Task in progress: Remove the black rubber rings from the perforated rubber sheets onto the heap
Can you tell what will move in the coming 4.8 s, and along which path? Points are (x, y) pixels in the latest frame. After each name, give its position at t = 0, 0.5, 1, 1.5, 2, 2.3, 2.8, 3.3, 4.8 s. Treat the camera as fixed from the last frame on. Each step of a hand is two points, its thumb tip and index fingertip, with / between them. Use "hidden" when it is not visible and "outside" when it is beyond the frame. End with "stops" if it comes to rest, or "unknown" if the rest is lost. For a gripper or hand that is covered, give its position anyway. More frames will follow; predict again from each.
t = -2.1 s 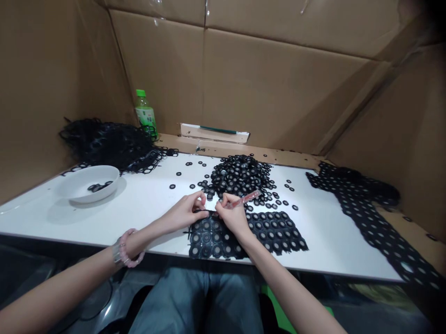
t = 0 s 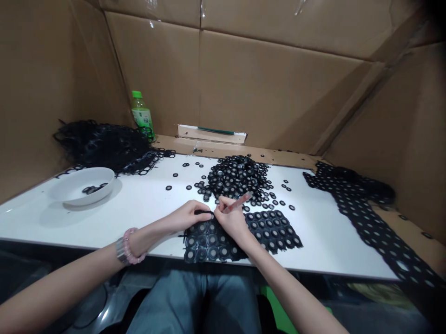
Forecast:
pink pen-like pick tool: (238, 202) (254, 199) (253, 201) (249, 204) (264, 202) (262, 202) (256, 206) (277, 205) (287, 208)
left hand: (212, 217)/(214, 220) (217, 214)/(216, 220) (221, 217)/(216, 223) (222, 215)/(219, 222) (227, 213)/(222, 219) (229, 216)/(218, 221) (229, 217)/(222, 222) (230, 217)/(226, 218) (245, 213)/(236, 218)
right hand: (218, 210)/(225, 215) (229, 197)/(240, 204) (229, 208)/(238, 211) (228, 210)/(234, 214) (238, 201)/(248, 208) (237, 206)/(245, 211) (234, 209)/(242, 215) (249, 198)/(260, 207) (259, 199)/(270, 207)

